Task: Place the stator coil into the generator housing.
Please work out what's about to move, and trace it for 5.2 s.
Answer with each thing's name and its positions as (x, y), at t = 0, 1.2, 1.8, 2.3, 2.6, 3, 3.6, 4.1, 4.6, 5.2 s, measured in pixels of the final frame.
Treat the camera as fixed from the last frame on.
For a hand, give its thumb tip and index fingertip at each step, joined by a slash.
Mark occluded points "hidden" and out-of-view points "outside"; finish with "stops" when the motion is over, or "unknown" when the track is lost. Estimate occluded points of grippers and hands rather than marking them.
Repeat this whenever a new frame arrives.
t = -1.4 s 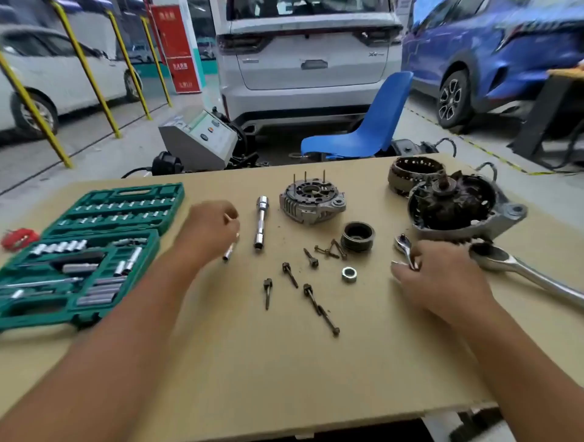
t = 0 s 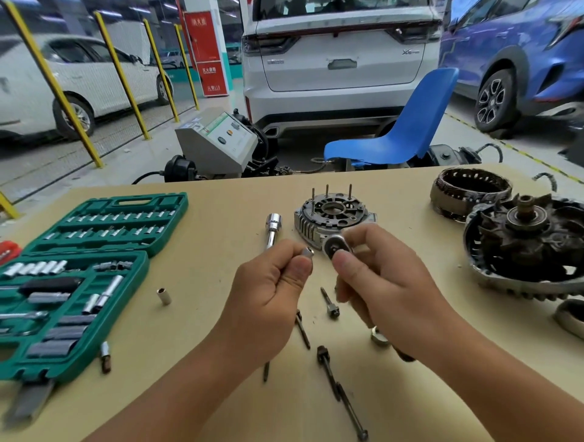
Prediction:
small ratchet wrench with dark green handle: (360, 287) (336, 284) (348, 299) (388, 310) (383, 287) (366, 283) (302, 257) (244, 246) (252, 244) (252, 244)
thin chrome extension bar with socket: (306, 253) (305, 280) (298, 294) hidden hidden hidden hidden (199, 272) (203, 270) (208, 267)
silver generator housing with rotor: (529, 246) (529, 246) (529, 246) (529, 246) (529, 246) (529, 246) (529, 246) (534, 246) (526, 243) (437, 245)
left hand: (307, 254)/(307, 279) (311, 272)/(296, 305) (311, 282)/(305, 320) (309, 266)/(302, 290) (331, 278)/(316, 323) (326, 278)/(328, 315) (237, 216)/(231, 259) (239, 257)/(227, 267) (265, 253)/(260, 246) (389, 329)/(372, 269)
right hand: (335, 255)/(335, 254) (320, 284)/(331, 281) (317, 277)/(318, 275) (333, 247)/(343, 262) (353, 240)/(372, 263) (329, 254)/(346, 279) (385, 210)/(369, 181) outside outside (489, 197)/(480, 227)

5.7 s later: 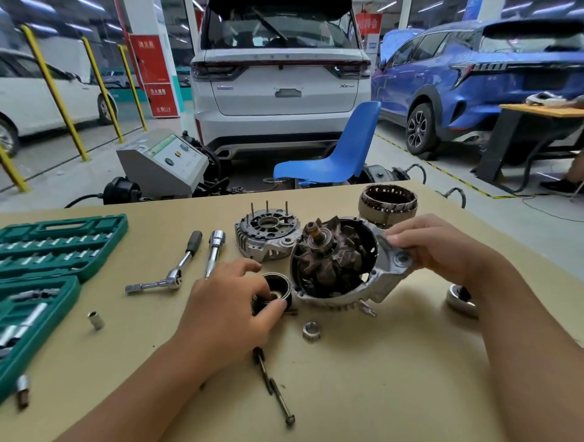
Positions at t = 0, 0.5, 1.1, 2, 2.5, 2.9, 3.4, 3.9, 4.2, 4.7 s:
silver generator housing with rotor: (339, 262) (363, 270) (368, 266) (362, 270) (360, 271) (361, 271) (355, 270) stops
ring-shaped stator coil: (388, 204) (388, 204) (388, 204) (411, 237) (421, 248) (433, 193) (384, 236) (356, 255) stops
black round pulley: (276, 291) (271, 315) hidden hidden hidden hidden hidden hidden hidden hidden
left hand: (285, 300)/(270, 302) (308, 321)/(302, 277) (355, 298)/(332, 265) (345, 316)/(325, 283) (338, 324)/(322, 261) (338, 323)/(312, 246) (332, 322)/(315, 251) (333, 322)/(311, 249) stops
right hand: (392, 245)/(376, 251) (415, 272)/(392, 241) (387, 224)/(395, 193) (388, 229)/(405, 211) (415, 264)/(401, 210) (411, 215)/(447, 145) (356, 292)/(394, 189) (336, 313)/(361, 218) (334, 305)/(364, 216) (331, 301)/(369, 222)

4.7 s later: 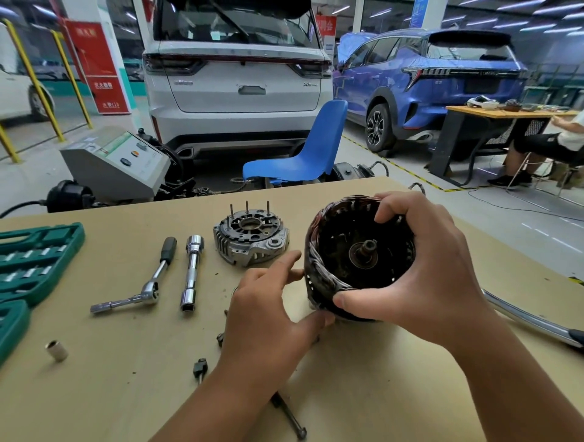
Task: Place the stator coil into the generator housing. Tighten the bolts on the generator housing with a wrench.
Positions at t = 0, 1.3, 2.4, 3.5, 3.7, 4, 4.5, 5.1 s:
silver generator housing with rotor: (355, 269) (361, 275) (359, 252) (346, 250) (329, 243) (322, 259) (324, 262) (327, 264)
ring-shaped stator coil: (361, 254) (359, 269) (364, 227) (345, 224) (323, 220) (312, 234) (315, 239) (319, 239)
dark steel bolt: (200, 372) (200, 372) (200, 372) (249, 343) (249, 335) (230, 316) (236, 307) (284, 255)
left hand: (332, 324)/(305, 249) (340, 317)/(310, 243) (210, 299)/(209, 309) (252, 321)/(248, 307) (251, 318)/(244, 308) (233, 299)/(230, 286) (230, 307)/(229, 286) (278, 250)/(281, 237)
right hand: (340, 303)/(373, 219) (386, 342)/(378, 229) (382, 310)/(376, 243) (398, 235)/(396, 234) (384, 188)/(380, 192) (341, 240)/(353, 194) (371, 216)/(371, 228) (363, 240)/(344, 212)

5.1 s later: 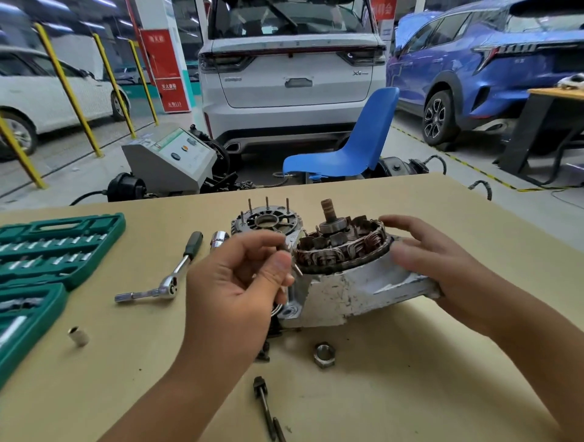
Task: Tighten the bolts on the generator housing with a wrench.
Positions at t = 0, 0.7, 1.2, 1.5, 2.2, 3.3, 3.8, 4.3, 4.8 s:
silver generator housing with rotor: (349, 276) (360, 301) (354, 300) stops
ring-shaped stator coil: (342, 246) (361, 281) (351, 274) stops
dark steel bolt: (294, 264) (285, 278) (291, 286) (296, 290) (301, 316) (307, 296) (318, 311) (312, 307) (313, 309)
left hand: (287, 259)/(290, 244) (293, 286)/(288, 271) (300, 289)/(296, 275) (299, 293)/(302, 276) (293, 290)/(303, 271) (314, 291)/(307, 287) (317, 315)/(318, 301) (323, 316)/(317, 289) (323, 315)/(314, 308)
right hand: (394, 253)/(375, 216) (411, 370)/(378, 209) (386, 356)/(376, 200) (390, 361)/(377, 201) (386, 348)/(377, 201) stops

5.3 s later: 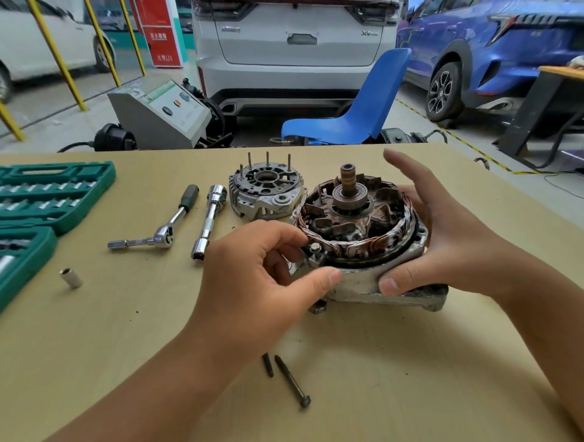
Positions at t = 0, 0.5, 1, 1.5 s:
silver generator housing with rotor: (360, 246) (370, 222) (362, 224) (356, 226)
ring-shaped stator coil: (355, 221) (366, 196) (365, 195) (356, 194)
left hand: (339, 274)/(312, 242) (334, 239)/(320, 201) (222, 224)/(192, 219) (168, 227)/(160, 218)
right hand: (389, 290)/(385, 152) (392, 250)/(391, 157) (387, 242)/(400, 153) (432, 166)/(436, 137)

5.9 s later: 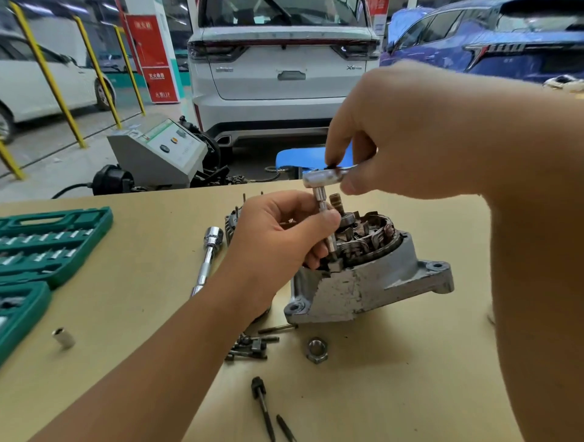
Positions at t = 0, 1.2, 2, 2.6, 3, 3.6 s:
small ratchet wrench with dark green handle: (342, 173) (349, 170) (475, 212) (513, 214) (485, 218) (449, 130)
thin chrome extension bar with socket: (326, 221) (326, 223) (406, 194) (461, 162) (421, 184) (411, 168)
silver generator housing with rotor: (358, 272) (359, 272) (365, 262) (409, 283) (408, 279) (401, 265)
ring-shaped stator coil: (361, 240) (364, 240) (358, 238) (423, 257) (420, 253) (414, 244)
left hand: (333, 218)/(338, 218) (340, 229)/(343, 220) (377, 302)/(318, 223) (408, 291)/(379, 244) (410, 285)/(378, 236) (370, 207)/(372, 205)
right hand: (314, 185)/(319, 167) (350, 177)/(343, 173) (433, 189)/(433, 191) (494, 162)/(486, 181) (443, 186)/(447, 166) (428, 135)/(393, 116)

